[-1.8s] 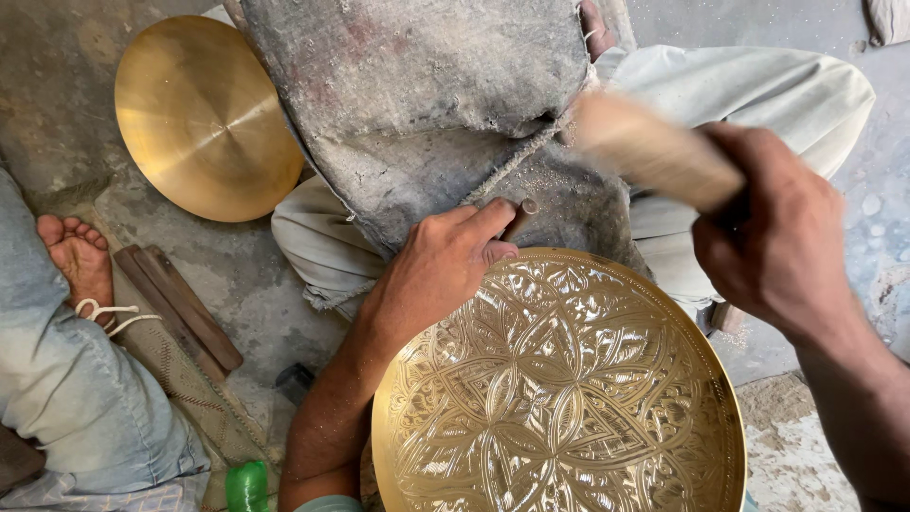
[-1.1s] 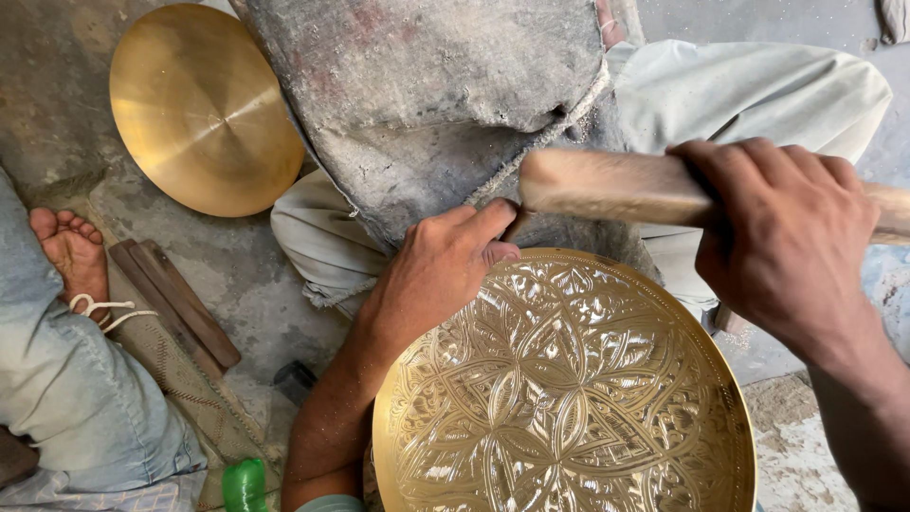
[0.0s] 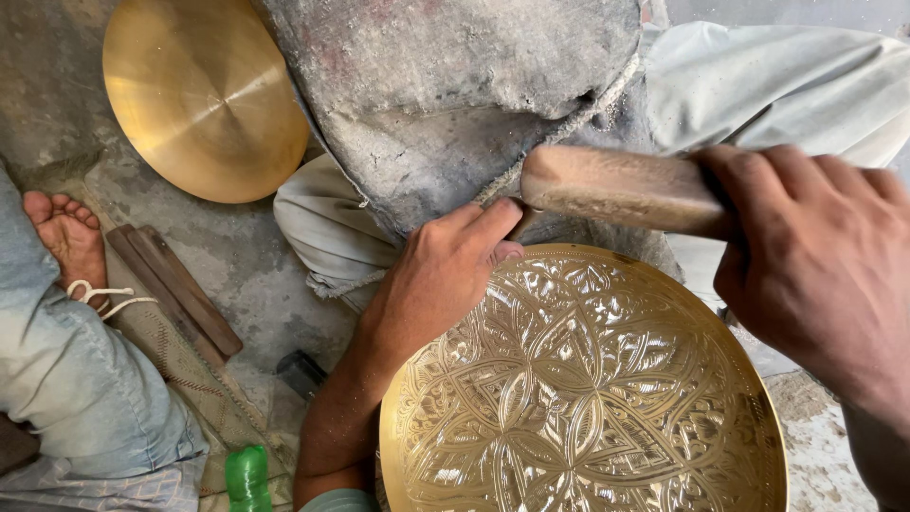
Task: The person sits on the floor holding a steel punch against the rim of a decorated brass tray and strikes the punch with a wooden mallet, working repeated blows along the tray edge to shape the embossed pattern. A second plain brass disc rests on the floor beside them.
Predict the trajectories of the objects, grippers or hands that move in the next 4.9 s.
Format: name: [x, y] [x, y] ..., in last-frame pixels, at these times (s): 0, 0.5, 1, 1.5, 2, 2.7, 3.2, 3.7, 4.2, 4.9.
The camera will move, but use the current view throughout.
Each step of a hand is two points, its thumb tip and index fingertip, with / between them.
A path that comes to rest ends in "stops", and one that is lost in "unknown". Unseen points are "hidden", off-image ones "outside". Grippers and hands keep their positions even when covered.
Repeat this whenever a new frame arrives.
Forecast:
wooden mallet: [690, 198] [689, 193] [706, 188] [718, 267] [829, 366] [895, 221] [832, 227] [814, 228] [856, 208] [852, 190]
steel punch: [520, 223] [518, 226] [512, 224] [401, 360] [529, 245] [658, 229] [655, 236] [653, 233] [645, 229] [625, 231]
left hand: [522, 241]/[517, 212] [504, 241]/[520, 203] [511, 252]/[506, 213] [434, 373]/[399, 319] [546, 281]/[518, 263] [650, 255]/[665, 220] [633, 235]/[671, 222] [623, 246]/[666, 217] [617, 252]/[637, 224] [603, 259]/[615, 226]
right hand: [749, 220]/[730, 156] [733, 222]/[718, 151] [709, 214]/[714, 152] [704, 332]/[672, 274] [800, 433]/[794, 373] [848, 287]/[902, 191] [847, 241]/[855, 192] [833, 257]/[845, 192] [793, 266]/[829, 197] [779, 262]/[814, 194]

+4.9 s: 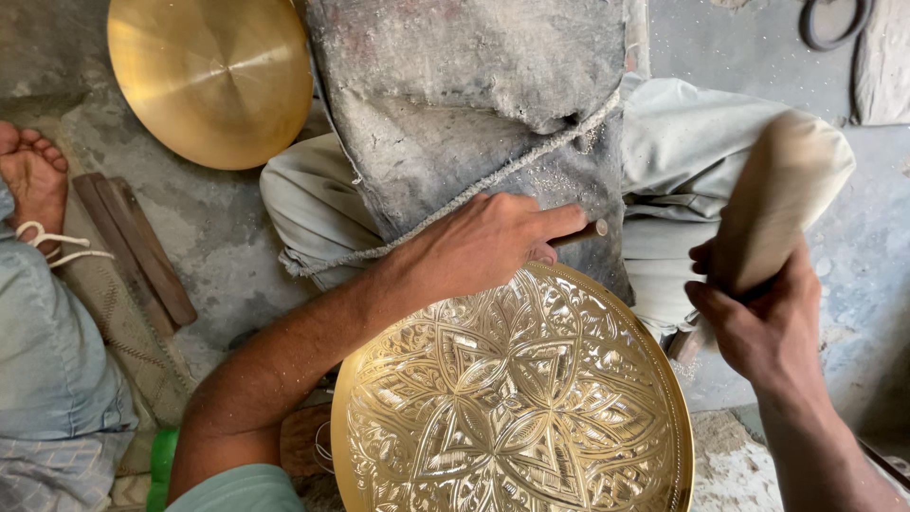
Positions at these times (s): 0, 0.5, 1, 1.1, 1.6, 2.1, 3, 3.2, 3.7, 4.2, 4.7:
wooden mallet: [759, 230] [748, 220] [741, 208] [694, 234] [680, 219] [672, 214] [702, 196] [688, 207] [709, 212] [669, 221] [682, 216]
steel punch: [574, 236] [550, 232] [534, 225] [535, 224] [537, 217] [529, 215] [511, 215] [510, 213] [510, 223] stops
left hand: [553, 257]/[567, 230] [532, 256]/[545, 221] [523, 247]/[531, 215] [524, 247]/[531, 216] [525, 247]/[536, 213] [516, 242]/[526, 210] [503, 239]/[511, 202] [504, 233]/[509, 202] [504, 246]/[520, 205] [500, 245]/[521, 213] [492, 242]/[520, 213]
right hand: [697, 283]/[732, 231] [684, 276]/[720, 217] [680, 256]/[717, 199] [709, 256]/[696, 202] [706, 250]/[700, 192] [701, 242]/[695, 187] [673, 236]/[712, 186] [677, 230]/[697, 168] [692, 241]/[718, 194] [664, 231]/[674, 172] [658, 250]/[678, 207]

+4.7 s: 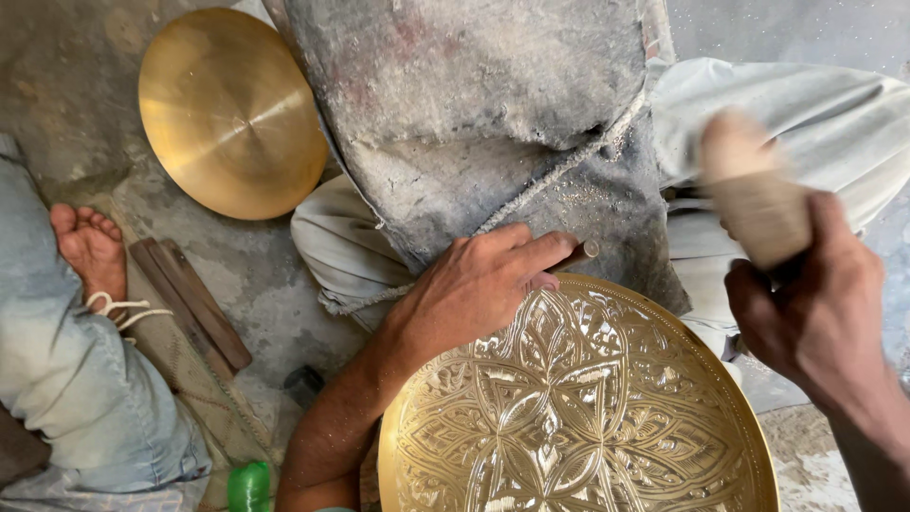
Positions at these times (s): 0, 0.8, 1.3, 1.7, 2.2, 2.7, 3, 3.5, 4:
wooden mallet: [768, 220] [763, 218] [733, 213] [704, 224] [741, 221] [698, 225] [691, 239] [735, 223] [723, 307]
steel punch: [569, 259] [539, 250] [540, 251] [540, 258] [536, 260] [530, 257] [522, 263] [519, 264] [368, 438]
decorated brass tray: [573, 445] [573, 445] [573, 445] [573, 445] [573, 445] [573, 445] [573, 445] [573, 445] [569, 480]
left hand: [545, 277]/[572, 243] [543, 277]/[545, 234] [548, 278]/[553, 235] [537, 271]/[551, 240] [531, 283]/[534, 246] [525, 289]/[528, 242] [518, 280]/[526, 241] [518, 295]/[514, 255] [410, 438]/[387, 414]
right hand: [742, 263]/[761, 209] [775, 251]/[790, 188] [736, 225]/[736, 163] [747, 252]/[748, 181] [738, 248]/[749, 184] [746, 259]/[732, 196] [743, 268]/[719, 193] [704, 272]/[736, 209] [696, 363]/[667, 319]

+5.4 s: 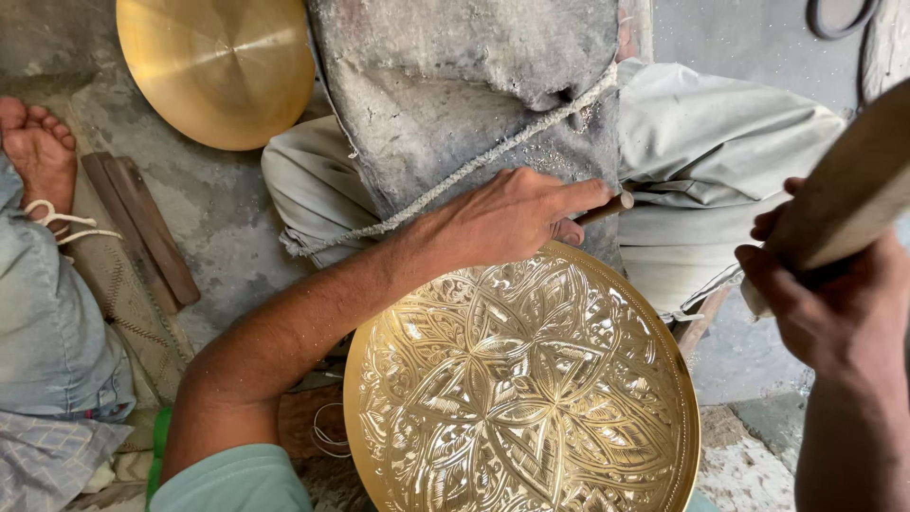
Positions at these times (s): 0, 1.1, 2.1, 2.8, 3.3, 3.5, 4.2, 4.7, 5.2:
wooden mallet: [839, 199] [752, 235] [752, 224] [774, 200] [740, 200] [753, 183] [724, 171] [695, 191] [713, 198]
steel punch: [597, 212] [592, 215] [574, 213] [565, 210] [555, 206] [548, 212] [523, 204] [517, 202] [536, 216]
left hand: [574, 229]/[611, 211] [575, 241]/[583, 211] [558, 234]/[563, 206] [551, 236]/[554, 203] [540, 237]/[545, 204] [537, 242]/[546, 208] [509, 231]/[518, 197] [501, 228]/[510, 197] [528, 237]/[544, 206]
right hand: [756, 261]/[794, 187] [767, 256]/[766, 203] [715, 258]/[741, 206] [700, 256]/[737, 201] [705, 248]/[728, 191] [686, 250]/[729, 192] [668, 238]/[704, 185] [692, 237]/[707, 174] [701, 233]/[728, 176]

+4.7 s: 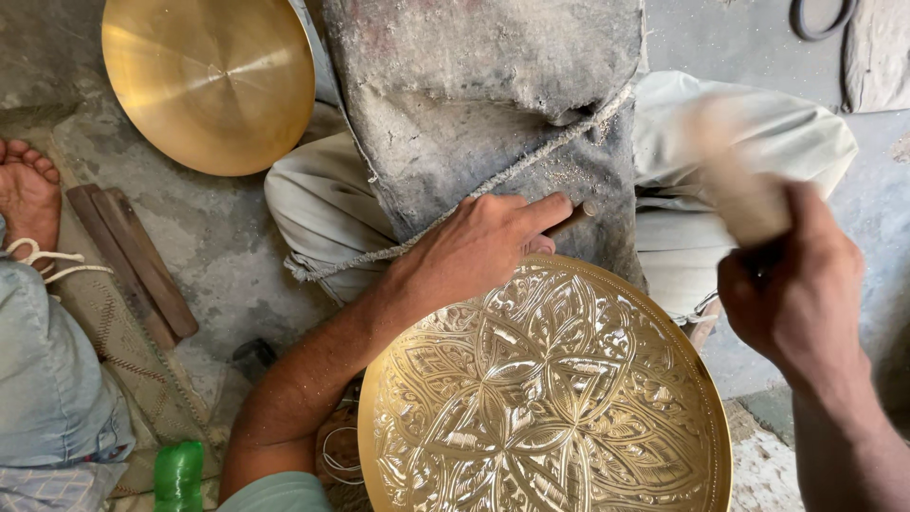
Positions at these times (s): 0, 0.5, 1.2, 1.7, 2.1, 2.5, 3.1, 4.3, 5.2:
wooden mallet: [751, 202] [771, 208] [742, 230] [784, 230] [732, 239] [759, 302] [862, 271] [845, 237] [820, 216]
steel punch: [567, 222] [583, 234] [594, 233] [600, 233] [535, 208] [414, 275] [660, 215] [647, 236] [638, 231]
left hand: [552, 249]/[560, 217] [577, 256]/[592, 224] [585, 260]/[602, 221] [584, 259]/[601, 224] [552, 228]/[552, 203] [431, 286]/[418, 260] [656, 253]/[655, 209] [634, 270]/[648, 222] [628, 261]/[634, 221]
right hand: [751, 248]/[763, 184] [760, 244]/[787, 185] [771, 251]/[770, 199] [761, 266]/[777, 214] [699, 282]/[702, 247] [708, 353]/[699, 315] [795, 318]/[822, 280] [825, 283]/[859, 217] [801, 279]/[838, 211]

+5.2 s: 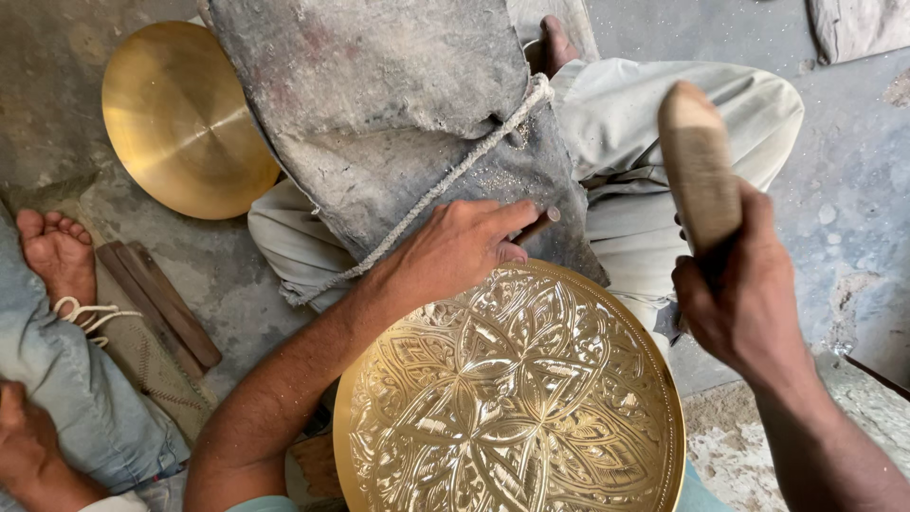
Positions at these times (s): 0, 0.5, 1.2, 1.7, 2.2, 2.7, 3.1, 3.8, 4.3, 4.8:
wooden mallet: [704, 192] [675, 216] [673, 218] [682, 238] [654, 221] [613, 198] [620, 216] [607, 173] [586, 194] [586, 211]
steel punch: [533, 229] [529, 230] [516, 225] [499, 227] [484, 228] [472, 228] [465, 229] [453, 229] [446, 232] [438, 235]
left hand: [528, 258]/[529, 220] [521, 259]/[524, 220] [505, 250]/[513, 217] [492, 252]/[494, 218] [482, 251]/[481, 222] [468, 253]/[466, 221] [463, 254]/[462, 224] [451, 251]/[447, 220] [446, 256]/[437, 228] [441, 257]/[430, 230]
right hand: [695, 255]/[722, 185] [697, 254]/[698, 187] [696, 248]/[694, 181] [686, 238]/[662, 190] [670, 234]/[647, 179] [631, 234]/[629, 171] [642, 233]/[614, 175] [616, 236]/[634, 162] [608, 217]/[592, 163] [603, 220]/[576, 179]

